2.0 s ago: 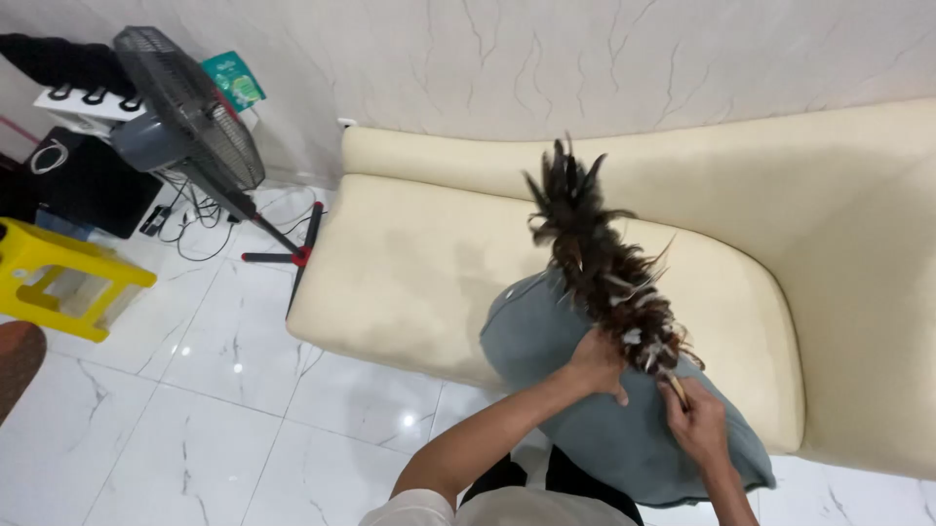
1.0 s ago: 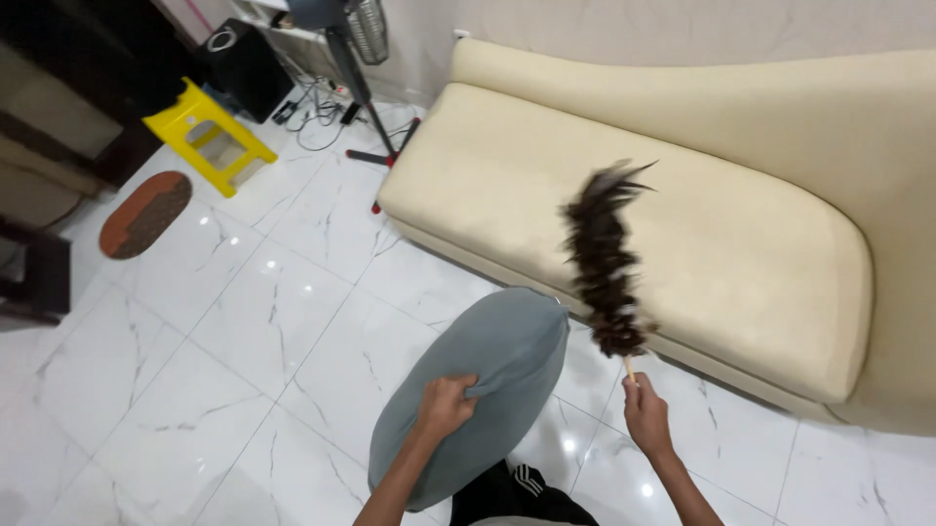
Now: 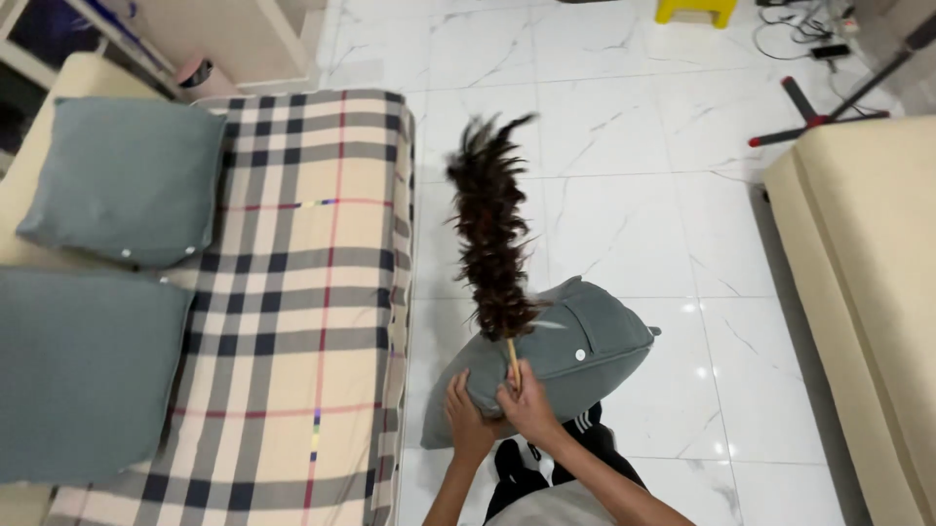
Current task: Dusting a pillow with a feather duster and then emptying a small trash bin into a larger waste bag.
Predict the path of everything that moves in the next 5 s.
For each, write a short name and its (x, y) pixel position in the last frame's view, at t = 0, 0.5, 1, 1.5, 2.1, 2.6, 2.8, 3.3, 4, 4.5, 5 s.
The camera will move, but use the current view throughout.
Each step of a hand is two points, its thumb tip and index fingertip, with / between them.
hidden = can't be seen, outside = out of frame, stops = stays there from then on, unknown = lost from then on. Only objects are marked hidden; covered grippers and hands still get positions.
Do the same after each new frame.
brown feather duster: (494, 248) (500, 287) (475, 314) (594, 175) (531, 272) (589, 381) (590, 292) (563, 290) (578, 288) (614, 169) (559, 296)
gray-green buttoned pillow: (541, 362) (429, 411) (455, 374) (472, 360) (494, 412) (587, 480) (617, 478) (660, 461) (631, 392) (652, 404) (638, 419)
left hand: (512, 415)/(472, 372) (433, 399)/(418, 380) (440, 381)/(422, 363) (468, 381)/(449, 361) (513, 436)/(510, 408) (609, 489)/(601, 454) (633, 500)/(619, 465) (666, 475)/(640, 453) (644, 422)/(614, 408) (648, 422)/(623, 410) (631, 418)/(599, 433)
right hand: (498, 385)/(508, 376) (569, 317)/(568, 314) (555, 343)/(547, 339) (590, 260)/(582, 266) (589, 264)/(584, 264) (668, 318)/(655, 319) (675, 286)/(664, 282) (686, 308)/(667, 313) (658, 239)/(644, 247) (645, 231)/(635, 236) (645, 299)/(637, 302)

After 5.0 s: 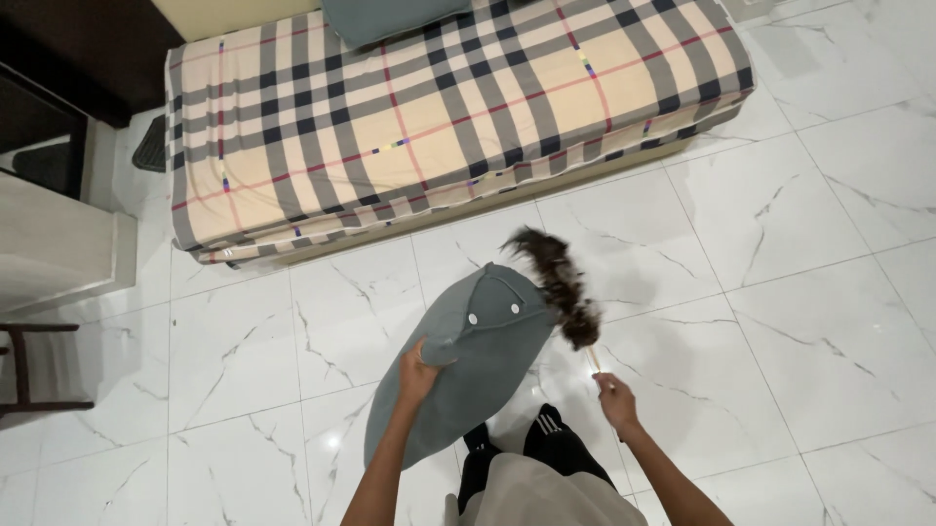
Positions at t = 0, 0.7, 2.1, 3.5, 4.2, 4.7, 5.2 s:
brown feather duster: (565, 297) (511, 257) (529, 270) (605, 284) (547, 331) (491, 318) (342, 280)
gray-green buttoned pillow: (456, 365) (430, 343) (399, 363) (397, 365) (369, 357) (362, 353) (402, 361)
left hand: (455, 357)/(436, 333) (384, 307)/(381, 312) (351, 316)/(350, 315) (356, 331)/(351, 330) (317, 326)/(323, 333) (351, 320)/(346, 314) (406, 355)/(424, 339)
right hand: (589, 382)/(584, 377) (521, 346)/(516, 343) (518, 361)/(517, 347) (554, 370)/(547, 364) (545, 420)/(538, 419) (533, 400)/(523, 399) (434, 392)/(450, 347)

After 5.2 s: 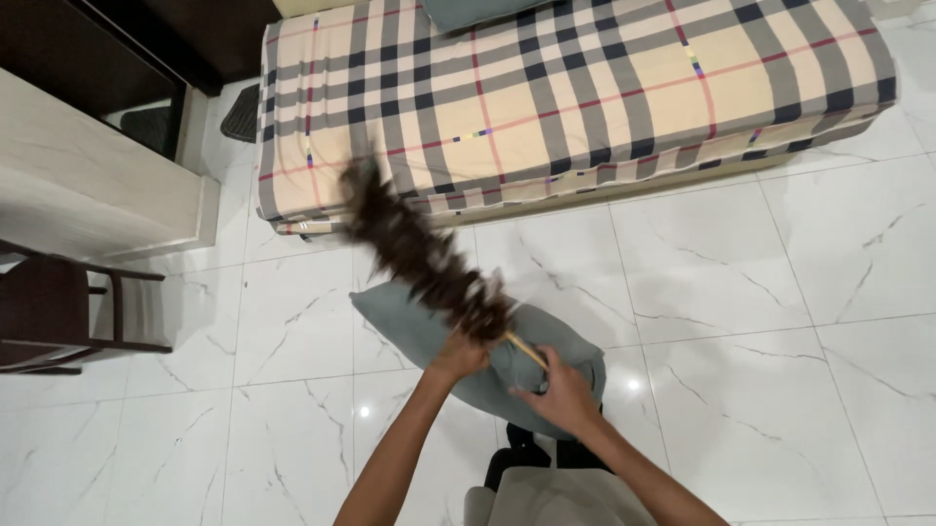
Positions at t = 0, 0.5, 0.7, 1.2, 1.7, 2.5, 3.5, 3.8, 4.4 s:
brown feather duster: (431, 266) (446, 307) (411, 384) (457, 276) (608, 272) (567, 251) (632, 206) (582, 264) (526, 378)
gray-green buttoned pillow: (483, 355) (581, 350) (567, 352) (574, 322) (487, 282) (504, 285) (475, 325) (447, 335) (422, 330)
left hand: (485, 349)/(506, 335) (491, 355)/(491, 348) (495, 356)/(495, 348) (499, 314)/(500, 301) (475, 270)/(466, 274) (486, 266)/(475, 268) (441, 296)/(454, 307) (408, 312)/(425, 320) (366, 303)/(388, 308)
right hand: (514, 391)/(534, 348) (578, 400)/(571, 378) (575, 431)/(564, 407) (577, 390)/(577, 367) (664, 329)/(654, 340) (620, 337)/(611, 342) (586, 314)/(581, 305) (569, 338)/(569, 332) (558, 406)/(552, 399)

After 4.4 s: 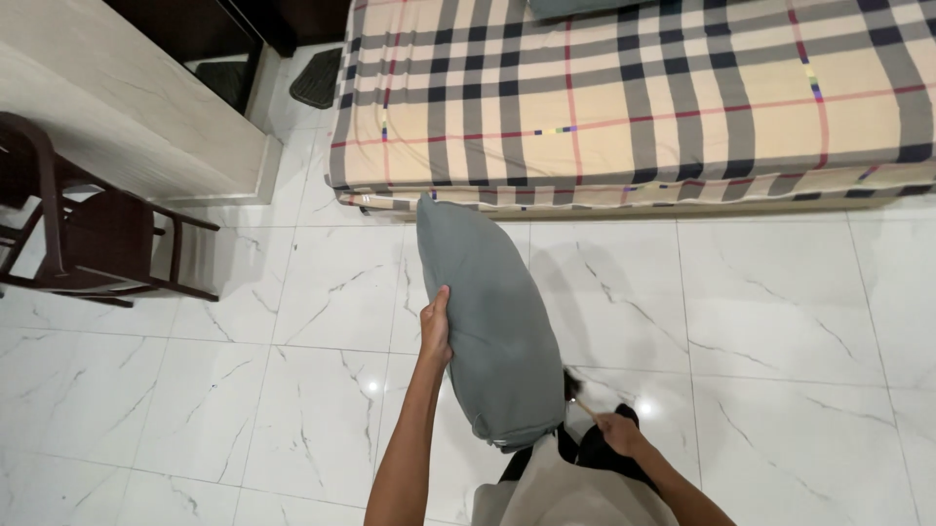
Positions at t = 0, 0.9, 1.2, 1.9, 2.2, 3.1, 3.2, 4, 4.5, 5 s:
brown feather duster: (572, 386) (706, 290) (599, 312) (582, 321) (655, 251) (626, 273) (649, 257) (726, 184) (611, 267) (625, 245)
gray-green buttoned pillow: (493, 321) (470, 315) (467, 322) (490, 334) (505, 370) (513, 393) (510, 386) (612, 331) (514, 358) (500, 338)
left hand: (443, 285)/(459, 294) (423, 275)/(437, 277) (418, 279)/(435, 284) (454, 308)/(461, 324) (494, 365)/(481, 381) (532, 430)/(500, 440) (525, 431)/(498, 441) (547, 391)/(516, 366) (583, 348)/(561, 340) (513, 336)/(493, 334)
right hand: (603, 420)/(596, 411) (654, 367)/(647, 358) (633, 408)/(624, 393) (610, 370)/(596, 369) (639, 275)/(630, 305) (620, 324)/(616, 338) (623, 317)/(618, 325) (586, 362)/(608, 375) (697, 374)/(693, 382) (681, 347)/(676, 355)

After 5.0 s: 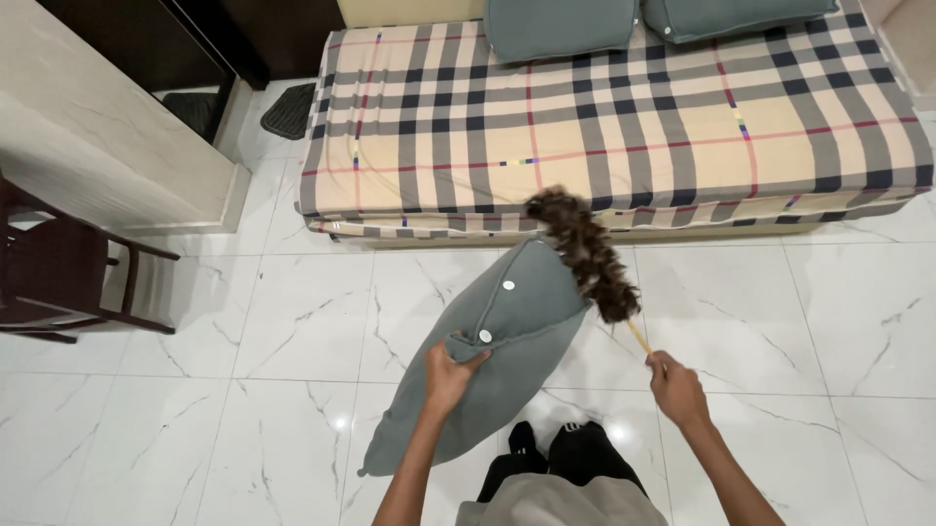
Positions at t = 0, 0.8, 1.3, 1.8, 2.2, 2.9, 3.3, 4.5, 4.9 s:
brown feather duster: (591, 263) (635, 267) (588, 305) (697, 366) (550, 332) (543, 106) (491, 17) (515, 92) (466, 97)
gray-green buttoned pillow: (475, 355) (552, 275) (521, 244) (485, 268) (454, 272) (415, 184) (393, 122) outside (406, 20)
left hand: (488, 352)/(468, 351) (501, 268)/(488, 259) (456, 224)/(453, 219) (413, 254)/(429, 248) (387, 254)/(402, 246) (343, 150)/(360, 147) (319, 77)/(329, 88) (356, 5)/outside (334, 190)/(323, 174)
right hand: (647, 358)/(644, 366) (644, 365)/(644, 375) (629, 375)/(624, 385) (618, 371)/(608, 374) (588, 360)/(585, 373) (545, 145)/(538, 167) (491, 87)/(495, 91) (459, 140)/(462, 144) (435, 146)/(436, 154)

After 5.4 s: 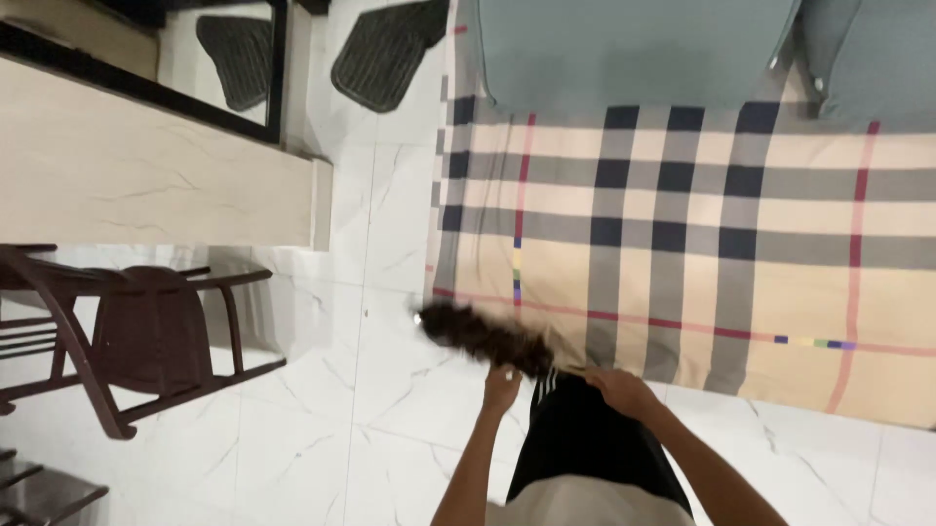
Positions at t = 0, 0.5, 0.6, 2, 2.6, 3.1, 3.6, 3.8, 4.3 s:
brown feather duster: (497, 343) (512, 248) (581, 218) (764, 426) outside outside outside stops
left hand: (518, 372)/(517, 368) (466, 374)/(469, 377) (464, 370)/(465, 376) (677, 430)/(686, 424) (724, 368)/(719, 369) outside outside outside outside
right hand: (595, 372)/(594, 363) (561, 341)/(561, 338) (550, 337)/(550, 334) outside outside outside outside outside outside

